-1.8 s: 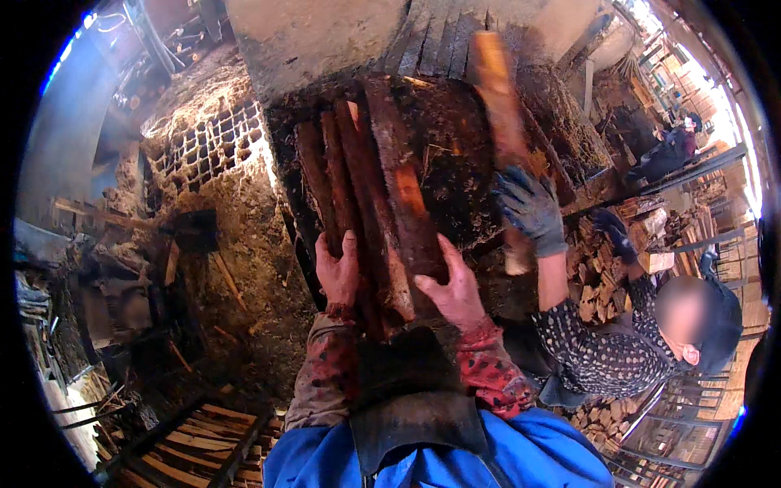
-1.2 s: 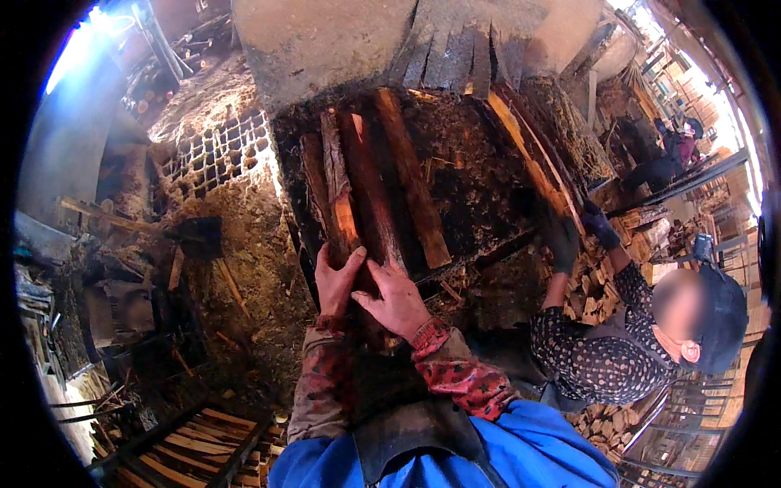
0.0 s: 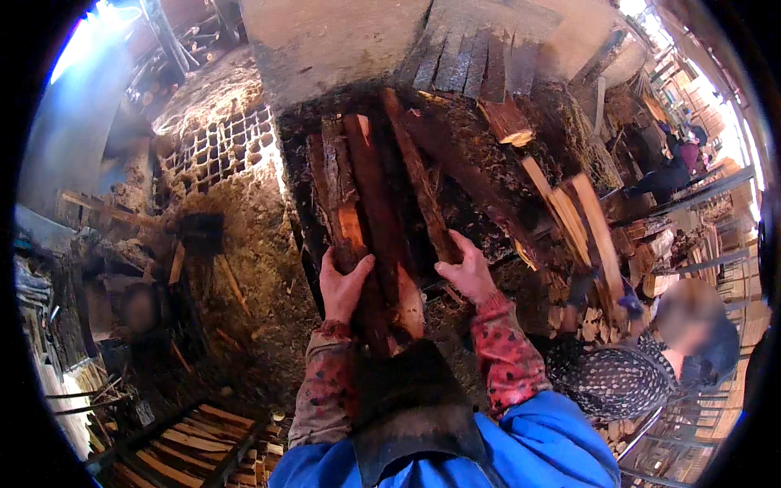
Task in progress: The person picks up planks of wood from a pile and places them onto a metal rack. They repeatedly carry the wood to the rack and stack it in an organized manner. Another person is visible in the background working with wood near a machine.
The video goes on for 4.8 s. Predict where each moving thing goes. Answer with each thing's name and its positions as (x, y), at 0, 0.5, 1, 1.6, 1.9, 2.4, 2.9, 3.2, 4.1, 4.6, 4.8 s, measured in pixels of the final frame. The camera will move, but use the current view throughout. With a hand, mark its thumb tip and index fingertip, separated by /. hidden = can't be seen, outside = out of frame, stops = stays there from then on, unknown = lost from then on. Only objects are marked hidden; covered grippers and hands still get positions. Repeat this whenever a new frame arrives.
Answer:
bundle of bark-covered wood slabs: (342, 220) (343, 220) (356, 222) (357, 226) (353, 228) (357, 225) (355, 228) (351, 229) (347, 234) (362, 231) (362, 219)
dark reddish log with pale cut patch: (384, 226) (384, 226) (384, 226) (384, 226) (388, 231) (394, 239) (398, 245) (407, 214) (443, 222) (533, 382) (544, 447)
narrow rough bark slab: (421, 185) (385, 217) (365, 225) (360, 230) hidden hidden hidden hidden hidden hidden hidden
dark bark slab: (470, 185) (470, 185) (470, 185) (459, 196) (399, 228) (370, 226) (366, 232) (366, 232) (366, 232) hidden hidden
left hand: (368, 258)/(342, 244) (366, 256)/(343, 245) (361, 255)/(336, 245) (364, 254)/(341, 243) (363, 255)/(339, 245) (368, 253)/(341, 243) (366, 252)/(342, 244) (365, 254)/(336, 245) (354, 253)/(335, 247) (363, 245)/(347, 237) (357, 235)/(333, 230)
right hand: (438, 265)/(450, 230) (403, 328)/(421, 283) (400, 328)/(405, 295) (485, 278)/(502, 254) (433, 320)/(441, 300) (394, 312)/(408, 272) (420, 313)/(431, 290) (442, 302)/(463, 278) (449, 321)/(446, 304) (491, 452)/(496, 428) outside/(492, 483)

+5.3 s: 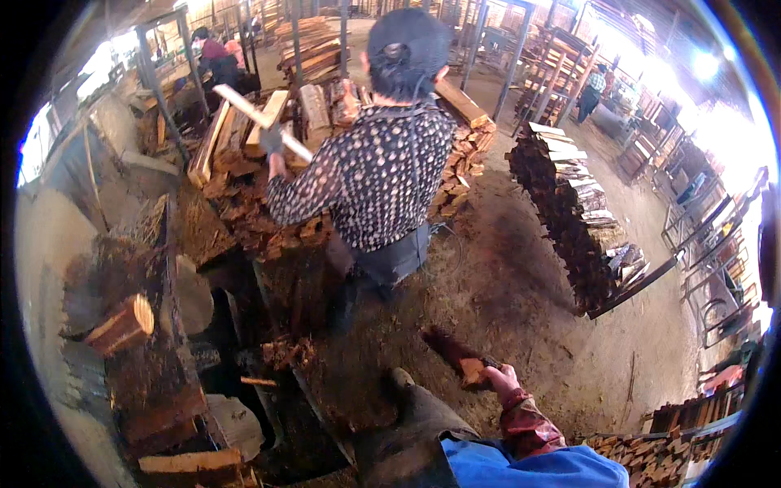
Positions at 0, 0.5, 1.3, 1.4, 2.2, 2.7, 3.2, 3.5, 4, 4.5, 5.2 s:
bundle of bark-covered wood slabs: (189, 470) hidden hidden hidden (172, 462) (207, 478) stops
dark reddish log with pale cut patch: (458, 356) (517, 232) (490, 67) (480, 68) hidden hidden hidden hidden hidden hidden hidden
wide rough bark slab: (165, 421) (165, 421) (165, 421) (165, 421) (165, 421) (165, 421) (159, 414) (149, 417) (168, 448) (180, 454) (173, 462)
left hand: (200, 450)/(173, 461) (276, 351)/(235, 345) (293, 334)/(249, 330) (300, 329)/(257, 325) (269, 379)/(224, 378) (219, 478)/outside (223, 473)/outside stops
right hand: (484, 372)/(483, 375) (538, 277)/(539, 283) (513, 94)/(511, 96) (509, 100)/(509, 103) (371, 368)/(375, 368) (312, 418)/(306, 407) (227, 404)/(188, 383) (205, 393)/(177, 381) (245, 445)/(208, 431) (242, 436)/(209, 421) (223, 460)/(200, 436)

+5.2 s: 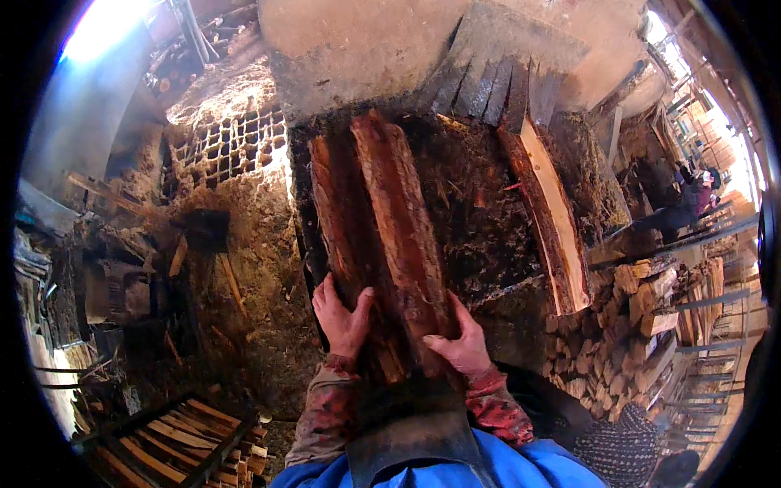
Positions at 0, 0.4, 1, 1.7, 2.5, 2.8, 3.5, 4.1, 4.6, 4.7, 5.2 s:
bundle of bark-covered wood slabs: (360, 256) (366, 255) (370, 257) (371, 253) (371, 258) (373, 253) (370, 249) (371, 255) stops
dark brown wood slab: hidden (405, 196) (414, 227) (402, 227) hidden hidden hidden hidden hidden hidden hidden
wide rough bark slab: (405, 238) (376, 253) (376, 253) (376, 253) (376, 253) (376, 253) hidden hidden hidden hidden hidden
reddish bark slab: hidden hidden hidden (429, 178) (433, 227) (402, 234) (404, 235) (404, 235) (404, 235) (404, 235) hidden
wide slab with pale sawn face: hidden hidden hidden hidden hidden hidden (663, 299) (663, 299) (454, 218) (452, 213) (413, 231)
right hand: (426, 339)/(444, 292) (424, 271)/(435, 246) (437, 329)/(442, 305) (476, 243)/(492, 218) (453, 319)/(456, 306) (424, 323)/(432, 296) (409, 334)/(437, 296) (408, 332)/(434, 297) (492, 277)/(507, 258) (493, 278)/(504, 261) (446, 295)/(454, 270)

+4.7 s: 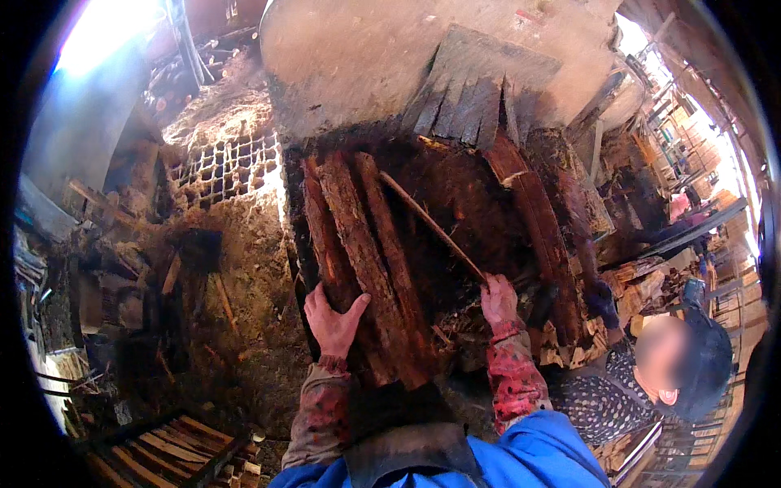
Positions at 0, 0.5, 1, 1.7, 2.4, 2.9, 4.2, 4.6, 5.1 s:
wide slab with pale sawn face: (436, 228) (398, 242) (376, 255) (376, 255) hidden hidden hidden hidden hidden
narrow dark bark slab: hidden (477, 247) (454, 234) (444, 254) (381, 234) (390, 246) hidden hidden hidden
thin slab with pale sawn face: hidden hidden hidden hidden (485, 208) (414, 210) (410, 252) (410, 252) (403, 226)
narrow bark slab with yellow streak: hidden hidden hidden hidden hidden hidden (452, 234) (425, 224) (387, 236)
right hand: (478, 290)/(488, 273) (431, 302)/(438, 279) (477, 270)/(489, 255) (467, 323)/(480, 305) (394, 318)/(409, 286) (442, 280)/(453, 254) (468, 322)/(486, 289) (450, 333)/(466, 298) (402, 325)/(421, 294)

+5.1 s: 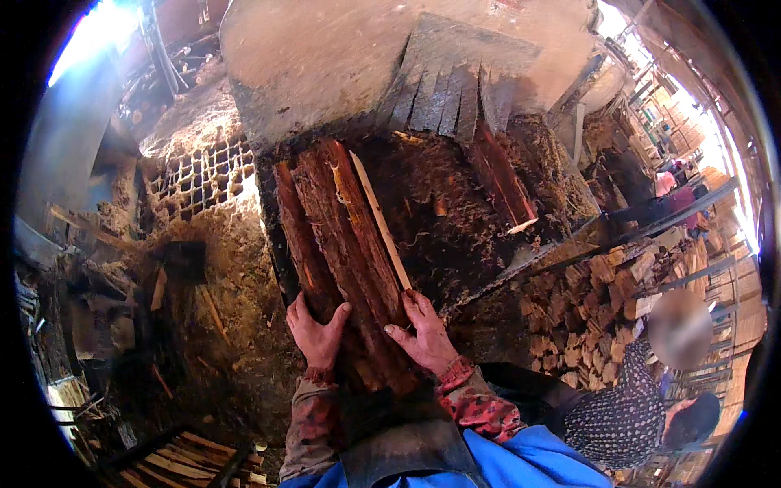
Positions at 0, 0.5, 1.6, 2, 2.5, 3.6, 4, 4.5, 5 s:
bundle of bark-covered wood slabs: (345, 262) (344, 261) (349, 266) (351, 266) (353, 266) (353, 272) (341, 318) (341, 343) (342, 347)
thin slab with pale sawn face: (383, 226) (381, 223) (391, 250) hidden hidden hidden hidden hidden hidden
thin pointed wood strip: hidden (627, 244) (399, 213) (393, 241) (393, 247) hidden hidden hidden hidden
dark bark slab: hidden hidden (462, 204) (462, 204) (428, 232) (391, 232) hidden hidden hidden
left hand: (347, 307)/(300, 293) (345, 307)/(299, 294) (345, 307)/(299, 294) (347, 309)/(301, 295) (345, 309)/(301, 295) (336, 313)/(291, 304) (331, 371)/(300, 351) (319, 384)/(326, 379) (317, 376)/(323, 369)
right hand: (389, 329)/(406, 295) (388, 328)/(406, 296) (430, 283)/(436, 262) (428, 323)/(432, 304) (446, 317)/(463, 280) (389, 257)/(403, 245) (383, 318)/(388, 300) (403, 344)/(403, 341) (382, 349)/(388, 328)

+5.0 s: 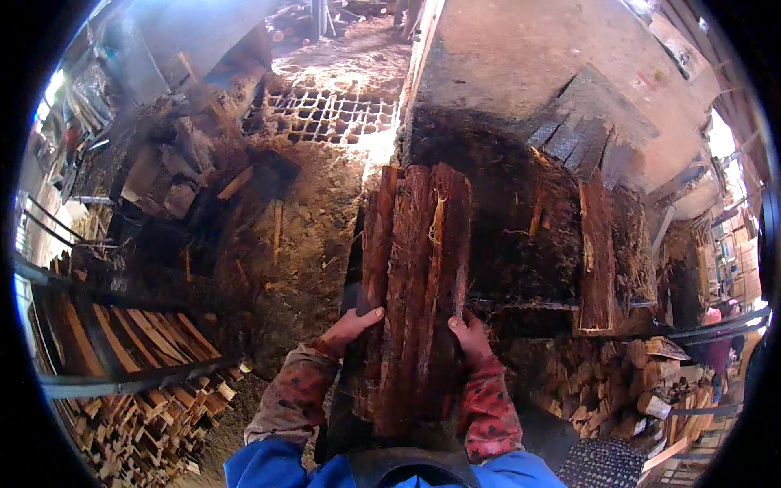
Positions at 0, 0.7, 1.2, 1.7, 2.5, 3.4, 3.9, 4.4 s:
bundle of bark-covered wood slabs: (412, 299) (409, 314) (363, 371) (315, 447) outside outside outside outside
left hand: (383, 309)/(383, 310) (398, 359)/(388, 338) (349, 407)/(352, 391) (307, 462)/(324, 449) outside outside outside unknown
right hand: (449, 317)/(453, 307) (451, 321)/(443, 311) (395, 355)/(386, 358) (306, 419)/(315, 418) outside outside outside outside

